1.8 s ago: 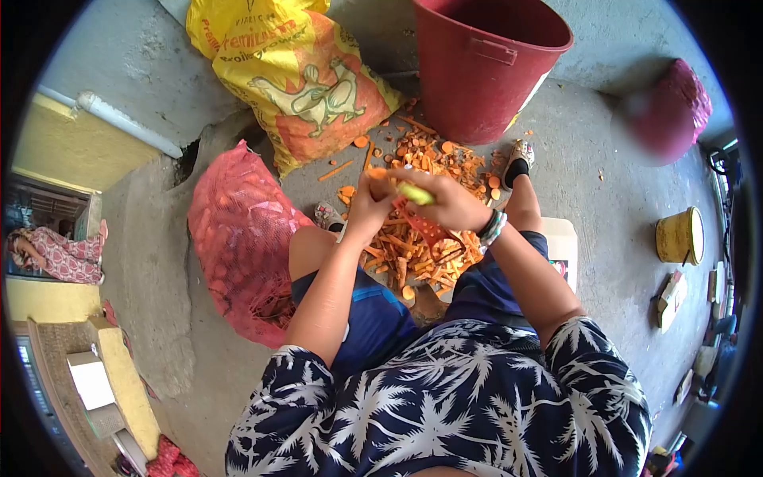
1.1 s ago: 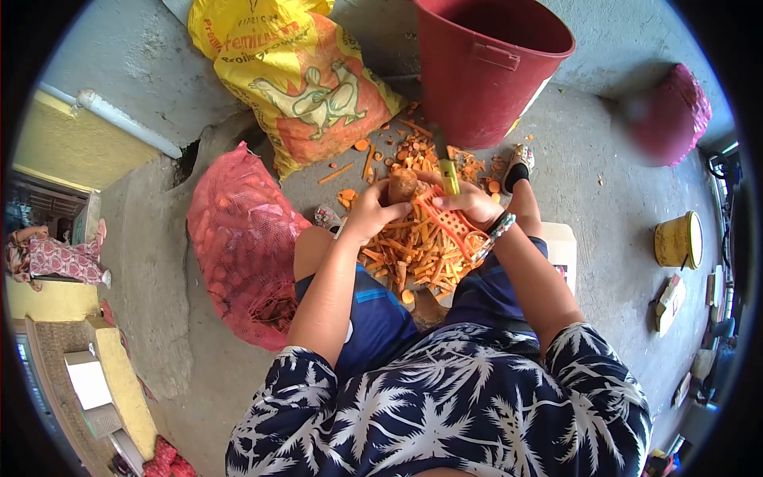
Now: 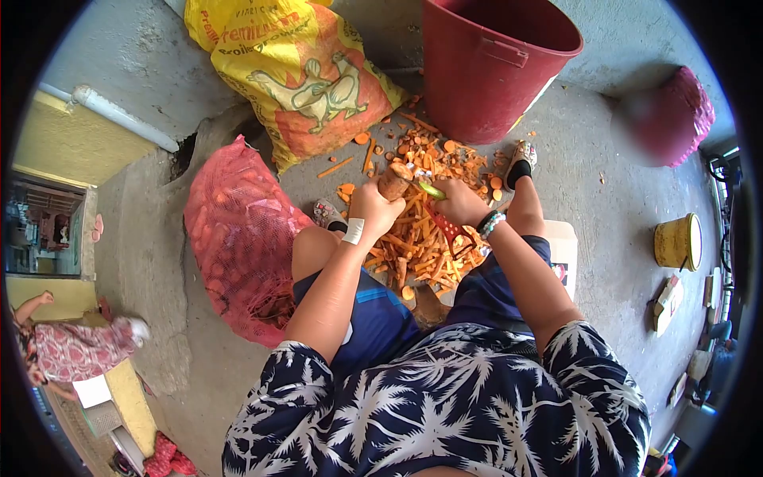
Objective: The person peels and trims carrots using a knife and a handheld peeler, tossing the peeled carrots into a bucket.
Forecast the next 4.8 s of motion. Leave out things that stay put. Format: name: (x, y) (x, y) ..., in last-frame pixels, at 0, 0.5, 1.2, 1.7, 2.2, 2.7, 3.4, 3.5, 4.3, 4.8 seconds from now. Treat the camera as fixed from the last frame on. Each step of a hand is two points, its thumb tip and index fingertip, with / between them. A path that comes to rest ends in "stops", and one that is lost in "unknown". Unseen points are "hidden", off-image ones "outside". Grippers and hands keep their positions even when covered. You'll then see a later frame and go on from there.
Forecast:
knife with yellow-green handle: (422, 186) (435, 202) (470, 204) (499, 152) (487, 154) (509, 100) (467, 129) (482, 108) (491, 93) (473, 148)
orange plastic peeler: (448, 228) (457, 225) (454, 240) (452, 165) (438, 165) (467, 111) (433, 150) (450, 123) (457, 109) (429, 164)
short thick carrot: (395, 181) (410, 195) (406, 170) (415, 173) (399, 173) (402, 179) (404, 175) (404, 186) (400, 182) (392, 172)
left hand: (399, 198)/(390, 190) (422, 216)/(417, 195) (386, 160)/(393, 160) (404, 174)/(418, 174) (384, 154)/(402, 159) (388, 161)/(407, 166) (386, 158)/(402, 160) (390, 163)/(405, 168) (389, 162)/(406, 167) (379, 154)/(395, 156)
right hand: (439, 203)/(437, 199) (444, 213)/(453, 212) (459, 217)/(461, 216) (465, 157)/(465, 158) (440, 167)/(457, 157) (475, 103)/(487, 100) (440, 145)/(452, 128) (452, 118)/(463, 105) (463, 105)/(474, 94) (439, 158)/(452, 144)

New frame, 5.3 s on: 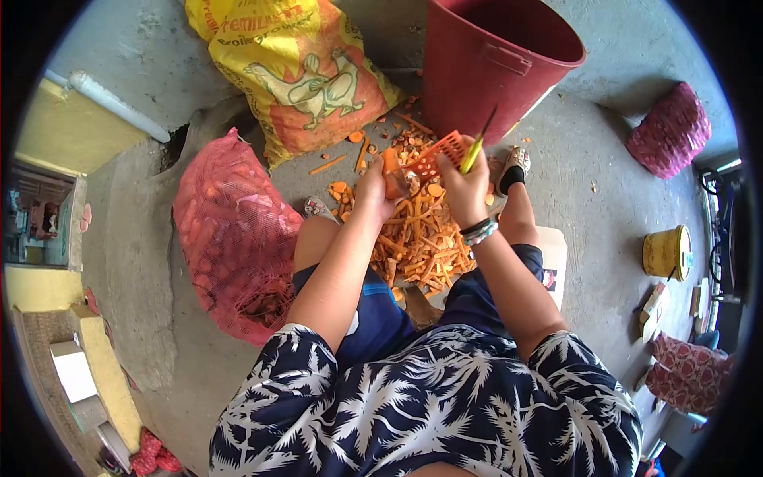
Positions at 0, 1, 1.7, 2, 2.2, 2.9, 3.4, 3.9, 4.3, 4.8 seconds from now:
knife with yellow-green handle: (478, 143) (499, 110) (490, 105) (469, 142) (459, 133) (464, 136) (476, 148) (450, 143) (482, 103) (529, 133)
orange plastic peeler: (433, 157) (461, 120) (454, 115) (428, 160) (422, 155) (427, 159) (431, 163) (408, 160) (441, 116) (485, 136)
short thick carrot: (391, 173) (390, 184) (390, 185) (386, 175) (388, 177) (394, 180) (387, 177) (361, 178) (384, 189) (395, 201)
left hand: (377, 156)/(394, 156) (376, 162)/(398, 170) (376, 164)/(393, 170) (373, 158)/(388, 158) (377, 160)/(392, 160) (377, 163)/(392, 165) (373, 163)/(388, 161) (345, 168)/(354, 160) (370, 170)/(387, 171) (389, 177)/(408, 189)
right hand: (440, 155)/(454, 139) (467, 116)/(479, 109) (459, 112)/(472, 103) (436, 156)/(449, 140) (433, 150)/(445, 135) (436, 155)/(449, 137) (439, 159)/(452, 144) (415, 157)/(426, 141) (449, 110)/(459, 100) (496, 135)/(509, 124)

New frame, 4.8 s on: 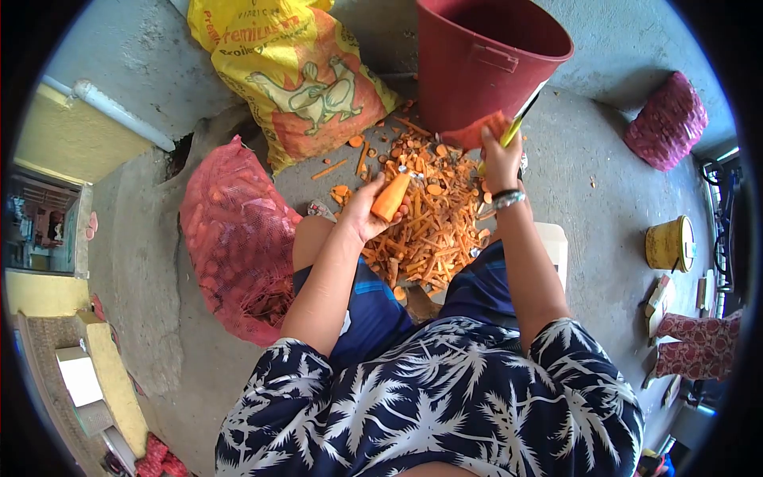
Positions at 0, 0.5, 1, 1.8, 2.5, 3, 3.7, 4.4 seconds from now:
knife with yellow-green handle: (516, 125) (481, 207) (465, 210) (460, 207) (472, 208) (465, 207) (449, 204) (469, 186)
orange plastic peeler: (475, 131) (462, 226) (450, 231) (445, 228) (456, 228) (449, 229) (434, 224) (447, 203)
short thick carrot: (390, 196) outside hidden hidden hidden hidden hidden hidden
red mesh sack of carrots: (238, 240) (238, 240) (238, 240) (238, 240) (243, 240) (241, 227) (248, 224) (252, 213)
left hand: (383, 174)/(402, 184) outside (289, 293)/(286, 293) (326, 331)/(315, 326) (314, 332)/(303, 324) (296, 309)/(285, 300) (302, 327)/(298, 322) (279, 298)/(282, 299)
right hand: (484, 129)/(497, 119) (466, 225)/(472, 214) (454, 229)/(457, 217) (448, 225)/(453, 216) (457, 225)/(463, 213) (453, 223)/(461, 208) (436, 219)/(443, 207) (449, 199)/(453, 190)

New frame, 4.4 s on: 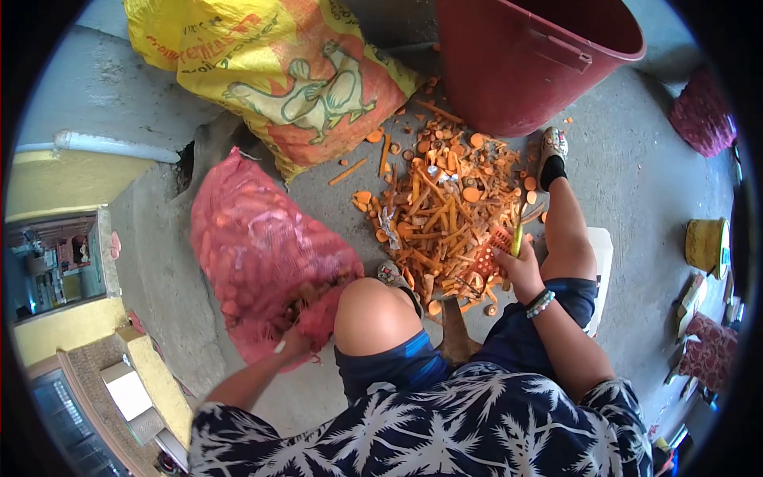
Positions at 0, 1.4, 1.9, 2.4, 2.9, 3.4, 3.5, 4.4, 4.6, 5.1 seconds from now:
knife with yellow-green handle: (519, 230) (512, 212) (506, 238) (499, 235) (489, 219) (483, 212) (489, 205) (474, 237) (510, 186) (573, 193)
orange plastic peeler: (490, 253) (476, 242) (484, 272) (501, 289) (503, 274) (501, 260) (493, 260) (483, 277) (481, 217) (494, 202)
long thick carrot: hidden (406, 186) (402, 189) (439, 234) (458, 225) (444, 216) (436, 202) (487, 221) (443, 187) (421, 187)
red mesh sack of carrots: (265, 254) (302, 218) (289, 233) stops
left hand: (310, 338)/(313, 338) (397, 201)/(392, 183) (407, 210)/(403, 187) (453, 241)/(442, 220) (474, 241)/(446, 223) (446, 219)/(442, 190) (440, 204)/(430, 180) (472, 242)/(473, 204) (431, 206)/(445, 183) (391, 176)/(426, 169)
right hand: (493, 250)/(498, 233) (486, 230)/(487, 220) (489, 265)/(490, 245) (495, 260)/(493, 250) (486, 245)/(489, 238) (498, 233)/(500, 230) (490, 232)/(492, 232) (478, 269)/(485, 266) (493, 205)/(500, 197) (510, 200)/(527, 181)

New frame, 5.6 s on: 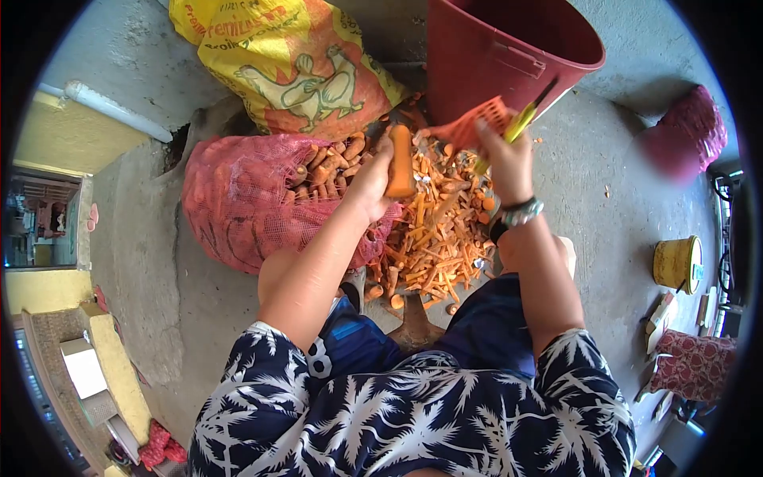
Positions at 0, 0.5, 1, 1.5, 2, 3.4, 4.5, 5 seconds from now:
knife with yellow-green handle: (527, 114) (517, 101) (499, 125) (499, 130) (506, 124) (527, 97) (491, 109) (512, 126)
orange plastic peeler: (467, 126) (467, 115) (444, 148) (440, 150) (448, 144) (482, 100) (440, 139) (448, 142)
long thick carrot: (399, 161) (418, 180) (401, 156) (395, 153) (397, 154) (409, 161) (407, 156) (397, 157)
left hand: (384, 138)/(407, 143) (409, 157)/(425, 166) (388, 140)/(405, 135) (384, 136)/(402, 135) (385, 136)/(403, 134) (399, 140)/(421, 147) (395, 142)/(413, 136) (387, 137)/(406, 138)
right hand: (478, 121)/(487, 117) (476, 106)/(487, 100) (452, 141)/(464, 129) (450, 145)/(463, 132) (455, 140)/(465, 128) (490, 95)/(502, 89) (448, 131)/(456, 119) (461, 137)/(470, 127)

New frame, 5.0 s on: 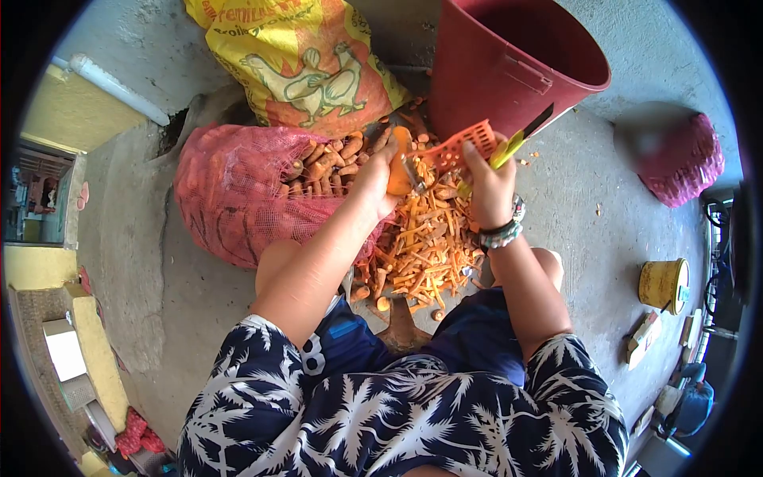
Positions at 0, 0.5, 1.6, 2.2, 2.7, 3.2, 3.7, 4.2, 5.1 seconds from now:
knife with yellow-green handle: (517, 140) (505, 136) (551, 120) (552, 125) (544, 126) (557, 126) (489, 147) (443, 171) (429, 182)
orange plastic peeler: (453, 149) (447, 148) (505, 113) (505, 120) (483, 126) (494, 128) (479, 189) (441, 215) (447, 226)
long thick carrot: (399, 160) (390, 157) (417, 178) (424, 165) (415, 164) (428, 170) (398, 147) (413, 152) hidden
left hand: (392, 139)/(410, 141) (380, 138)/(406, 142) (405, 156)/(422, 172) (432, 182)/(430, 171) (425, 164)/(424, 156) (441, 187)/(441, 156) (403, 163)/(387, 142) (409, 157)/(397, 148) (383, 196)/(362, 186)
right hand: (467, 145)/(475, 136) (459, 143)/(469, 134) (518, 108)/(525, 107) (515, 115)/(521, 116) (502, 121)/(507, 118) (515, 121)/(518, 117) (479, 171)/(478, 160) (444, 197)/(445, 195) (446, 198)/(446, 192)

